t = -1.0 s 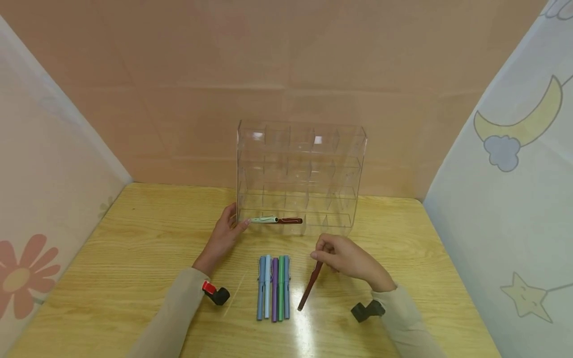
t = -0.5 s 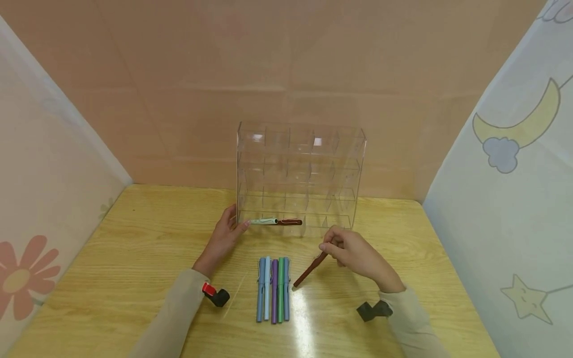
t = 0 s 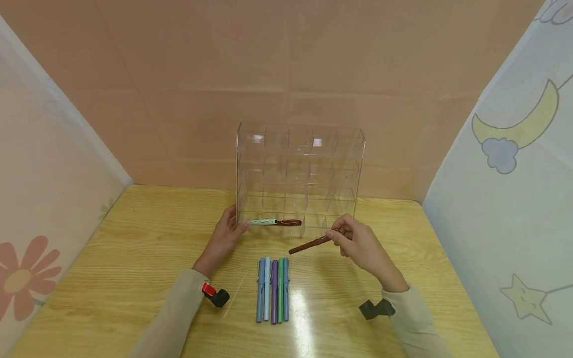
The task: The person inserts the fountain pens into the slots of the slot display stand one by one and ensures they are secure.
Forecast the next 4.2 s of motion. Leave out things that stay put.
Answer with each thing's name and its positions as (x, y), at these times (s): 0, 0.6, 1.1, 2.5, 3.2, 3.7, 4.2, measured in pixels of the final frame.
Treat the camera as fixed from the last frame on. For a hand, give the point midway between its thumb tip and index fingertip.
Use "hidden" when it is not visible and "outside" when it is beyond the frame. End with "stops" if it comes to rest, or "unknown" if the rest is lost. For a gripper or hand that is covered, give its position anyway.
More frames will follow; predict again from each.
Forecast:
brown fountain pen: (311, 244) (318, 231) (319, 223) (310, 224) stops
right hand: (334, 236) (343, 226) (344, 221) (324, 227) (322, 227) stops

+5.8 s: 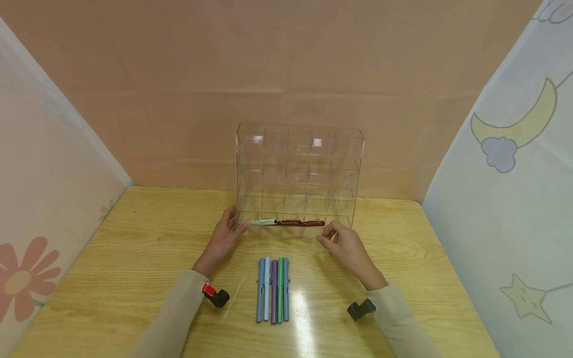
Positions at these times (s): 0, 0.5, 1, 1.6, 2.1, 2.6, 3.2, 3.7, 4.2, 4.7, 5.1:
blue fountain pen: (286, 289) (286, 289) (286, 289) (286, 289) (286, 289) (286, 290) (287, 291) (298, 290) (306, 291) (313, 288) (316, 281)
right hand: (325, 241) (321, 246) (309, 256) (290, 262) (286, 265) (285, 268) (287, 271) (293, 269) (298, 270) (304, 263) (308, 258)

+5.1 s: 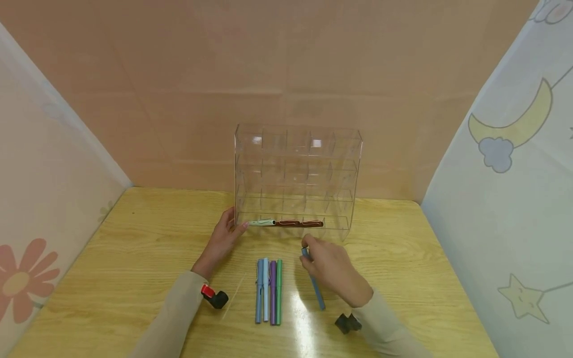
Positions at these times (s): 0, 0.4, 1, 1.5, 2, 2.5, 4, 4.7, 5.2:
blue fountain pen: (314, 281) (314, 277) (315, 268) (320, 258) (331, 246) (343, 228) (332, 223) stops
right hand: (306, 258) (308, 257) (317, 255) (328, 250) (342, 238) (360, 225) (345, 223) (341, 226) (342, 228)

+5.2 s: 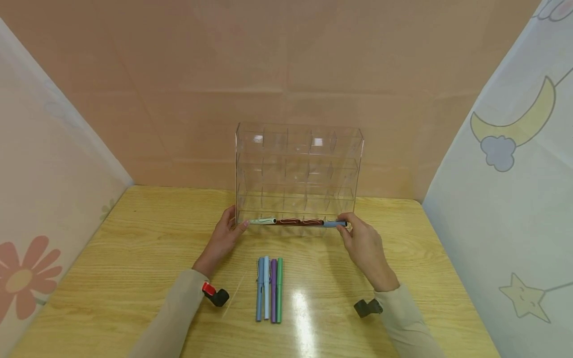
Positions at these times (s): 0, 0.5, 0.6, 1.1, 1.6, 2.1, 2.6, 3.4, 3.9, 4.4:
right hand: (343, 227) (345, 223) (346, 224) (346, 225) (347, 224) (347, 225) (357, 219) (313, 245) (294, 261) (282, 268)

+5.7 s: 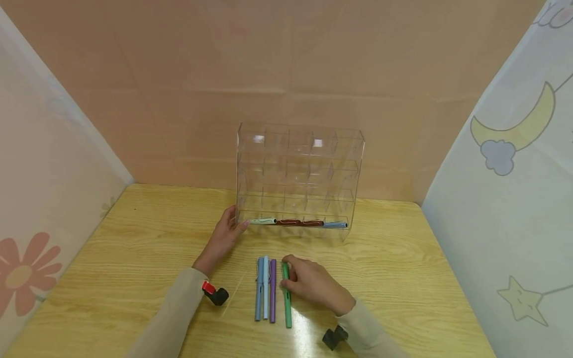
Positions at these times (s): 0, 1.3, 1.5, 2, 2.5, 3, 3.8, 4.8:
green fountain pen: (287, 294) (316, 296) (322, 290) (336, 276) (345, 265) (354, 249) (368, 224) (354, 224)
right hand: (284, 277) (309, 272) (319, 268) (341, 258) (354, 251) (367, 240) (389, 220) (369, 225)

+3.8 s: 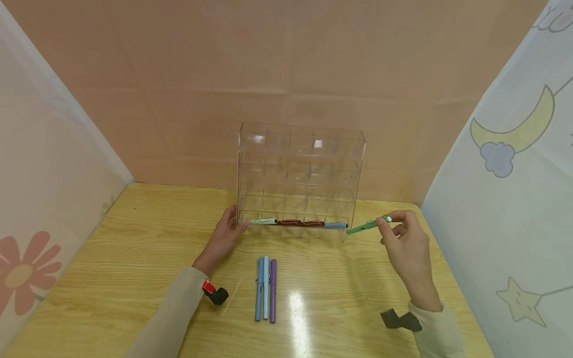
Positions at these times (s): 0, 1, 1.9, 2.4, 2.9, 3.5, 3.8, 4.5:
green fountain pen: (369, 225) (355, 225) stops
right hand: (390, 221) (369, 225) (365, 229) (365, 229) (365, 228) (366, 228) (366, 228) (380, 227)

